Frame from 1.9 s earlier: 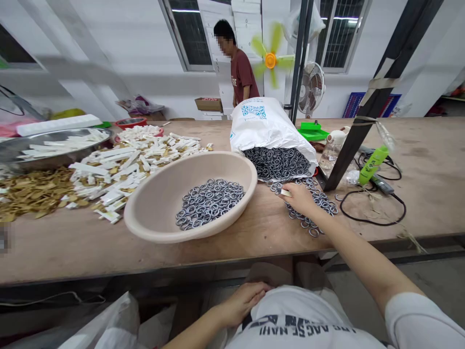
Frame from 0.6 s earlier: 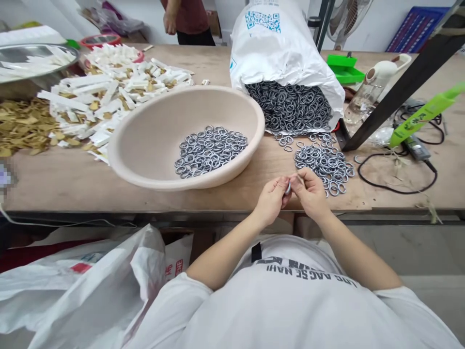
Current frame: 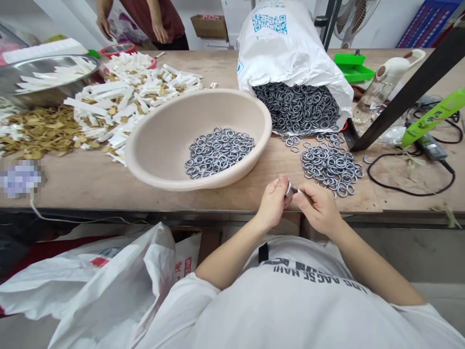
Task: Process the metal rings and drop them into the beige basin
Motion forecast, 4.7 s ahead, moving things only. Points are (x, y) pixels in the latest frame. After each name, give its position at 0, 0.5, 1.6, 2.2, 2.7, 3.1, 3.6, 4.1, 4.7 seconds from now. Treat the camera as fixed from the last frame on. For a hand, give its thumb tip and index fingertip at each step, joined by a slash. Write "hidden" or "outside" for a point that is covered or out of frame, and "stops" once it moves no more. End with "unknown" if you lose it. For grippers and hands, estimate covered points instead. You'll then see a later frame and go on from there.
small knife with pale handle: (296, 191) (292, 187) (295, 147) (300, 171) (297, 185) (295, 174) (285, 190) (284, 143) (299, 178)
bunch of metal rings: (288, 188) (287, 187) (270, 183) (283, 177) (282, 183) (279, 182) (282, 185) (273, 194) (287, 187)
left hand: (283, 174)/(286, 195) (285, 172)/(283, 191) (266, 170)/(277, 177) (278, 171)/(283, 184) (280, 174)/(285, 193) (279, 167)/(280, 193) (282, 173)/(280, 197) (273, 180)/(281, 183) (286, 176)/(291, 190)
right hand: (294, 195)/(296, 202) (289, 191)/(292, 202) (290, 151)/(294, 149) (287, 173)/(286, 171) (286, 186)/(281, 180) (289, 179)/(289, 181) (286, 191)/(298, 200) (278, 143)/(288, 146) (286, 180)/(279, 176)

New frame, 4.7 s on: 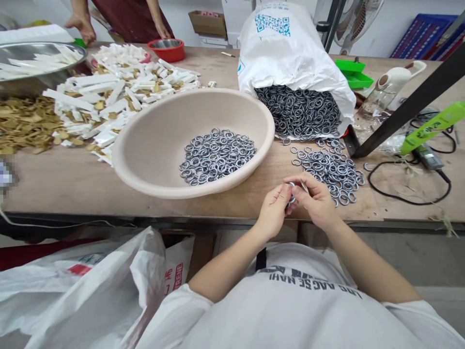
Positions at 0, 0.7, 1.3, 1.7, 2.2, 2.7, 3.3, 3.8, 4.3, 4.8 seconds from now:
small knife with pale handle: (304, 187) (295, 197) (299, 186) (296, 191) (297, 189) (286, 201) (293, 182) (299, 167) (298, 187) (289, 197)
bunch of metal rings: (291, 196) (288, 197) (280, 193) (285, 196) (285, 193) (281, 194) (280, 202) (276, 201) (285, 208) (284, 205)
metal ring: (296, 163) (296, 163) (296, 163) (296, 163) (296, 163) (296, 163) (296, 163) (288, 176) (289, 188) (286, 191)
left hand: (291, 185)/(295, 198) (289, 183)/(287, 203) (280, 178)/(282, 203) (283, 181)/(289, 200) (283, 180)/(284, 201) (280, 179)/(280, 200) (283, 186)/(281, 208) (276, 175)/(286, 183) (287, 181)/(290, 199) (283, 177)/(285, 200)
right hand: (291, 189)/(283, 184) (292, 201)/(301, 206) (300, 190)/(301, 186) (284, 198)/(287, 192) (286, 194)/(287, 192) (284, 206)/(294, 212) (306, 163)/(308, 175) (286, 168)/(286, 173) (287, 194)/(288, 189) (289, 202)/(296, 208)

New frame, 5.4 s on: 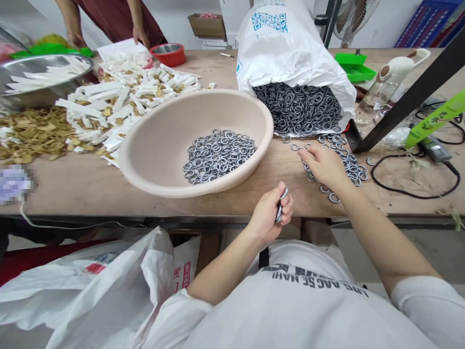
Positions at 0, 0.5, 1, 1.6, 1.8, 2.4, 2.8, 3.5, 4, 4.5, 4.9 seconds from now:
small knife with pale handle: (302, 150) (303, 150) (300, 173) (295, 191) (297, 168) (309, 142) (304, 179) (291, 192) (296, 146) (293, 145) (306, 181)
bunch of metal rings: (281, 205) (276, 192) (289, 202) (287, 200) (297, 211) (268, 197) (287, 196) (281, 201) (279, 206) (266, 197) (286, 204)
metal ring: (294, 147) (288, 156) (290, 188) (292, 187) hidden hidden hidden hidden hidden hidden hidden
metal ring: hidden hidden hidden hidden hidden hidden hidden hidden hidden (285, 156) (291, 185)
left hand: (288, 182)/(285, 206) (273, 167)/(282, 174) (288, 178)/(291, 193) (290, 183)/(290, 196) (298, 196)/(294, 212) (269, 174)/(276, 183) (288, 180)/(290, 192) (284, 177)/(284, 192) (283, 187)/(284, 203) (268, 174)/(271, 183) (290, 182)/(290, 196)
right hand: (300, 151)/(305, 160) (288, 155)/(289, 165) (290, 176)/(288, 178) (295, 194)/(303, 206) (300, 167)/(306, 183) (295, 148)/(301, 153) (293, 175)/(291, 183) (288, 198)/(293, 206) (291, 149)/(295, 153) (283, 151)/(287, 159) (291, 180)/(287, 180)

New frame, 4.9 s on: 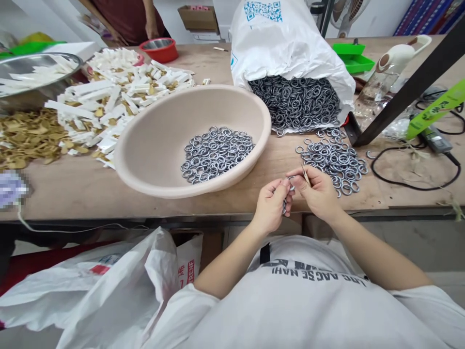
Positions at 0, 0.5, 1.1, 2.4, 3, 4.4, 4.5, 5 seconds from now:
small knife with pale handle: (306, 176) (295, 189) (297, 191) (298, 146) (307, 187) (309, 143) (308, 137) (304, 170)
bunch of metal rings: (286, 201) (285, 203) (287, 202) (270, 191) (289, 200) (281, 202) (276, 201) (284, 193)
left hand: (290, 179)/(290, 192) (290, 180)/(286, 195) (293, 180)/(288, 196) (273, 175)/(275, 175) (294, 179)/(294, 191) (287, 186)/(290, 181) (281, 184)/(284, 182) (287, 175)/(290, 181)
right hand: (291, 176)/(286, 177) (293, 194)/(305, 203) (296, 195)/(308, 205) (294, 149)/(301, 149) (295, 190)/(297, 186) (297, 152)/(304, 149) (301, 143)/(309, 140) (290, 173)/(290, 179)

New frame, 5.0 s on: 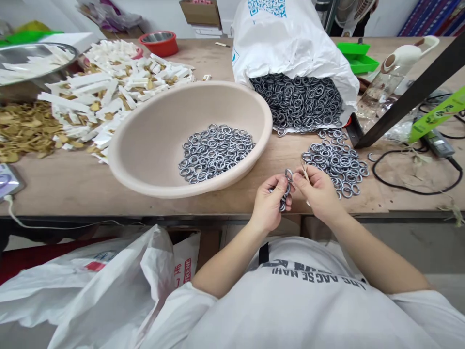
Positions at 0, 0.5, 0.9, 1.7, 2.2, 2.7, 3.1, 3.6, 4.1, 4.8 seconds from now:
small knife with pale handle: (305, 173) (308, 169) (297, 194) (304, 167) (309, 184) (307, 169) (297, 193) (314, 163) (313, 159) (311, 180)
bunch of metal rings: (285, 195) (286, 204) (287, 206) (281, 199) (292, 204) (288, 206) (287, 207) (280, 215) hidden hidden
small bunch of metal rings: hidden hidden hidden hidden hidden hidden hidden (304, 159) (305, 160) (295, 194)
metal ring: hidden hidden hidden (294, 171) (300, 181) (296, 186) (293, 184) hidden hidden hidden
left hand: (288, 177)/(291, 183) (294, 186)/(290, 197) (295, 189)/(291, 198) (285, 176)/(286, 183) (299, 182)/(297, 191) (297, 182)/(296, 198) (294, 181)/(293, 195) (291, 195)/(290, 209) (243, 149)/(226, 121) (300, 194)/(296, 205)
right hand: (291, 176)/(291, 181) (299, 175)/(296, 182) (295, 200)/(304, 206) (292, 170)/(297, 176) (295, 191)/(299, 180) (302, 175)/(299, 182) (294, 198)/(305, 203) (304, 165)/(311, 167) (307, 164)/(308, 168) (299, 183)/(299, 192)

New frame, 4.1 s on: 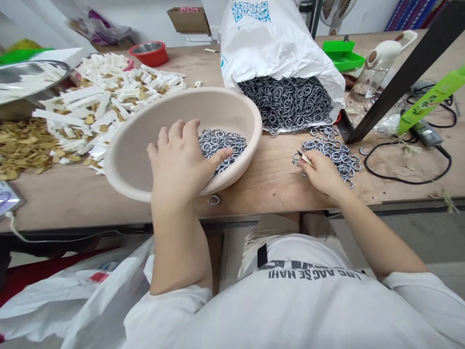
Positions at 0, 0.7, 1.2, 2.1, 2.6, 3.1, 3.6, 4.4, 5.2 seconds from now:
small knife with pale handle: (304, 157) (300, 177) (295, 183) (295, 153) (295, 173) (288, 186) (297, 156) (304, 180) hidden
small bunch of metal rings: (296, 158) (286, 192) (285, 188) (284, 193) (284, 187) (283, 187) (284, 196) (286, 193) (295, 208)
left hand: (233, 152)/(215, 126) (291, 191)/(289, 202) (288, 180)/(281, 202) (288, 189)/(292, 182) (283, 175)/(286, 189) (282, 174)/(284, 190) (284, 185)/(292, 187) (286, 182)/(289, 201) (292, 194)/(290, 217)
right hand: (299, 162)/(301, 166) (288, 181)/(290, 189) (296, 183)/(293, 191) (291, 157)/(300, 156) (284, 177)/(283, 176) (286, 191)/(292, 202) (294, 159)/(301, 158) (293, 186)/(283, 180) (297, 170)/(305, 184)

